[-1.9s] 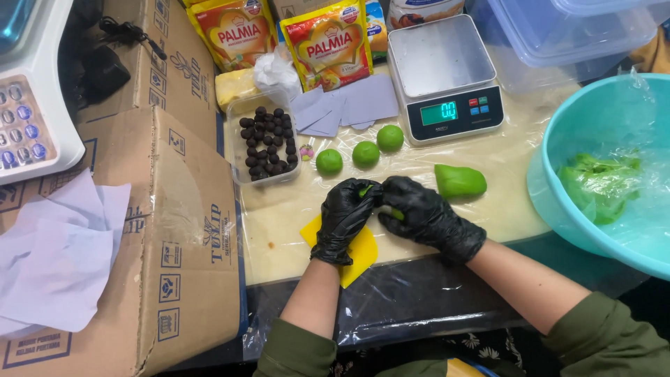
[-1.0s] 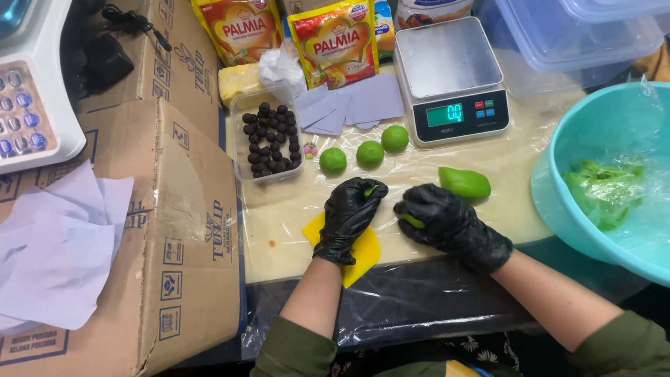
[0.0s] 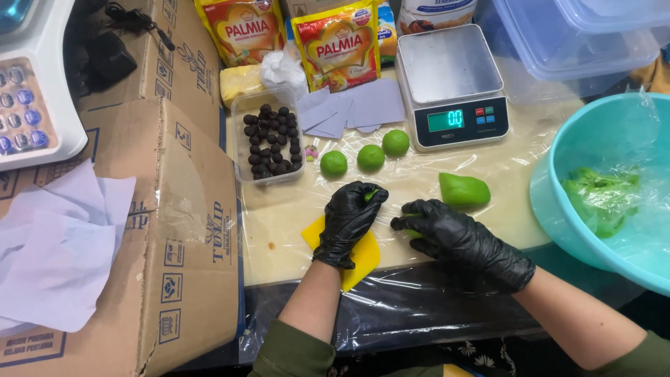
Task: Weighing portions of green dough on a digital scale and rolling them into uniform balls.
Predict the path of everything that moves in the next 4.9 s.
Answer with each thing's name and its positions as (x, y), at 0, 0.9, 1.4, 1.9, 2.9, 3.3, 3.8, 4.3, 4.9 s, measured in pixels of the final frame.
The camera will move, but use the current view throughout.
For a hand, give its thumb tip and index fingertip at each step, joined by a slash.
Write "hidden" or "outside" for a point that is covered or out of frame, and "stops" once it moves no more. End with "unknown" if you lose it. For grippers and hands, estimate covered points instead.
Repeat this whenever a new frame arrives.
green dough ball: (412, 227) (438, 71) (447, 69) (447, 69) (437, 76) (344, 164) (314, 201) stops
small green dough scrap: (371, 195) (373, 195) (373, 197) (373, 196) (383, 203) (397, 213) hidden hidden (353, 190)
left hand: (385, 194)/(379, 191) (386, 191)/(380, 191) (387, 195)/(382, 193) (388, 196)/(383, 194) (394, 201)/(392, 200) (409, 212)/(405, 217) (407, 214)/(400, 204) (355, 179)/(350, 176) (371, 178)/(364, 175)
right hand: (409, 243)/(397, 224) (446, 48)/(461, 24) unknown

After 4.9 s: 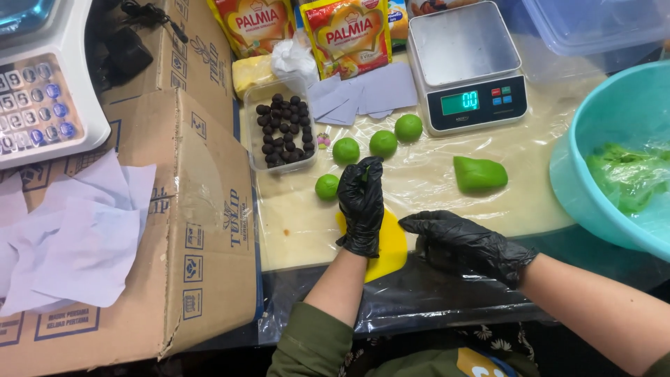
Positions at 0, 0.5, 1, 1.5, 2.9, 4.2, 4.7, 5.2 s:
yellow dough scraper: (383, 246) (388, 246) (506, 161) (489, 163) (414, 248) stops
green dough chunk: hidden hidden hidden hidden hidden (455, 173) (518, 6) (474, 35)
small green dough scrap: (364, 176) (370, 180) (386, 183) (386, 181) (375, 178) (382, 179) (384, 181) (388, 181)
left hand: (382, 163)/(375, 160) (388, 171)/(381, 167) (400, 179)/(402, 171) (401, 180)/(403, 172) (394, 170)/(387, 168) (405, 173)/(394, 171) (398, 181)/(398, 170) (402, 181)/(403, 169)
right hand: (401, 228)/(402, 233) (378, 257)/(382, 227) (522, 165)/(537, 126) (491, 173)/(511, 128) (445, 207)/(453, 145) (443, 196)/(437, 162) (507, 13)/outside (460, 46)/(471, 14)

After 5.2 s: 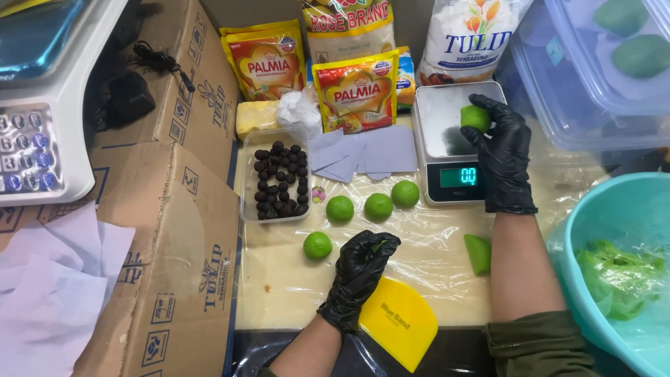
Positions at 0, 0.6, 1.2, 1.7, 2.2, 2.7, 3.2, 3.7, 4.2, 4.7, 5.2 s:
left hand: (391, 249)/(394, 236) (392, 247)/(394, 237) (391, 248)/(395, 237) (391, 248)/(394, 238) (390, 250)/(394, 238) (390, 249)/(393, 238) (392, 242)/(393, 229) (388, 244)/(383, 229) (399, 251)/(388, 218) (404, 258)/(381, 214) (404, 268)/(389, 220)
right hand: (461, 124)/(474, 97) (520, 94)/(541, 76) (625, 129)/(643, 106) (625, 129)/(636, 108) (623, 131)/(635, 110) (622, 121)/(624, 107) (473, 129)/(471, 107) (383, 256)/(373, 231) (389, 259)/(390, 252) (391, 260)/(390, 254) (426, 226)/(429, 214)

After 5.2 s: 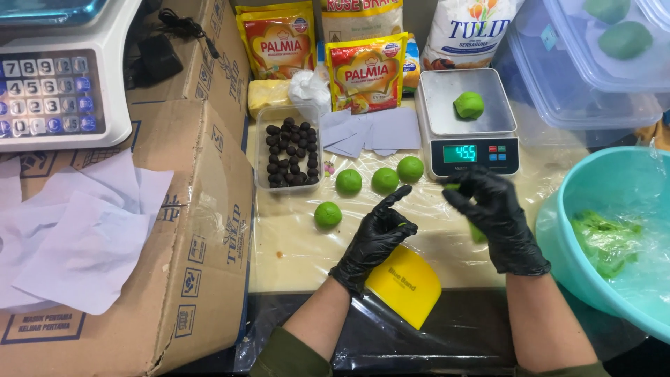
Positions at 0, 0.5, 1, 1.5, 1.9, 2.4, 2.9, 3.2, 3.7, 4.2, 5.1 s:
green dough crumbs: (451, 186) (454, 101) (452, 110) stops
left hand: (416, 232)/(402, 189) (420, 232)/(418, 198) (418, 228)/(425, 199) (420, 229)/(425, 200) (425, 228)/(421, 197) (394, 199)/(395, 181) (399, 196)/(392, 172) (403, 200)/(394, 169) (401, 217)/(393, 187) (406, 222)/(407, 196) (408, 218)/(409, 196)
right hand: (437, 192)/(440, 182) (448, 101)/(451, 96) (468, 88)/(471, 77) outside (554, 112)/(573, 94) (388, 213)/(390, 205) (378, 208)/(389, 199) (384, 208)/(391, 198) (392, 221)/(399, 208) (521, 99)/(522, 97) (499, 93)/(499, 94)

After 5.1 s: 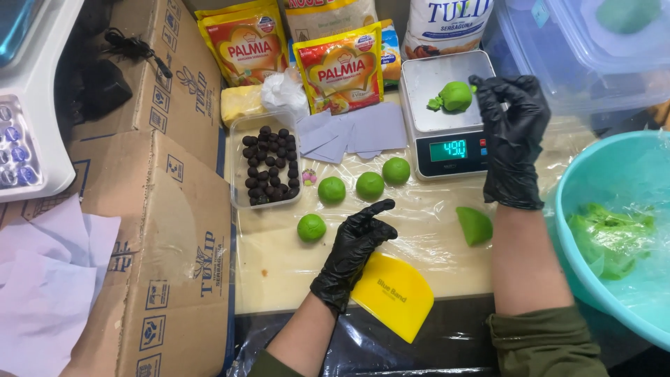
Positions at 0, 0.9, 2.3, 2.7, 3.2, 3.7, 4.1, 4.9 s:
small green dough scrap: hidden hidden (385, 201) (512, 81) (492, 80) (478, 79) stops
left hand: (391, 228)/(392, 202) (392, 231)/(393, 202) (381, 222)/(376, 196) (382, 223)/(384, 199) (387, 222)/(385, 196) (421, 242)/(423, 230) (411, 249)/(417, 250) (410, 250)/(417, 252)
right hand: (482, 85)/(483, 85) (558, 68)/(566, 58) (383, 212)/(385, 201) (519, 77)/(513, 74) (461, 89)/(469, 84) (474, 79)/(485, 73) (479, 81)/(487, 72) (488, 77)/(491, 73)

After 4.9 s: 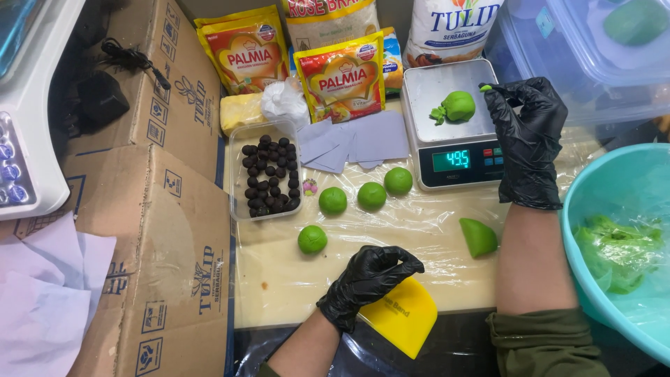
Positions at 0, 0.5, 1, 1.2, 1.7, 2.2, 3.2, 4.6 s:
green dough chunk: (459, 106) (459, 106) (459, 106) (459, 106) (459, 106) (459, 106) (459, 106) (429, 124)
small green dough scrap: (486, 88) (483, 90) (483, 92) (483, 92) (461, 113) (442, 131) (442, 131) hidden
right hand: (492, 88)/(495, 84) (486, 91)/(490, 81) (486, 92)/(491, 81) (486, 93)/(490, 81) (461, 110)/(462, 106) (483, 89)/(483, 79) (498, 80)/(500, 78) (426, 131)/(423, 107)

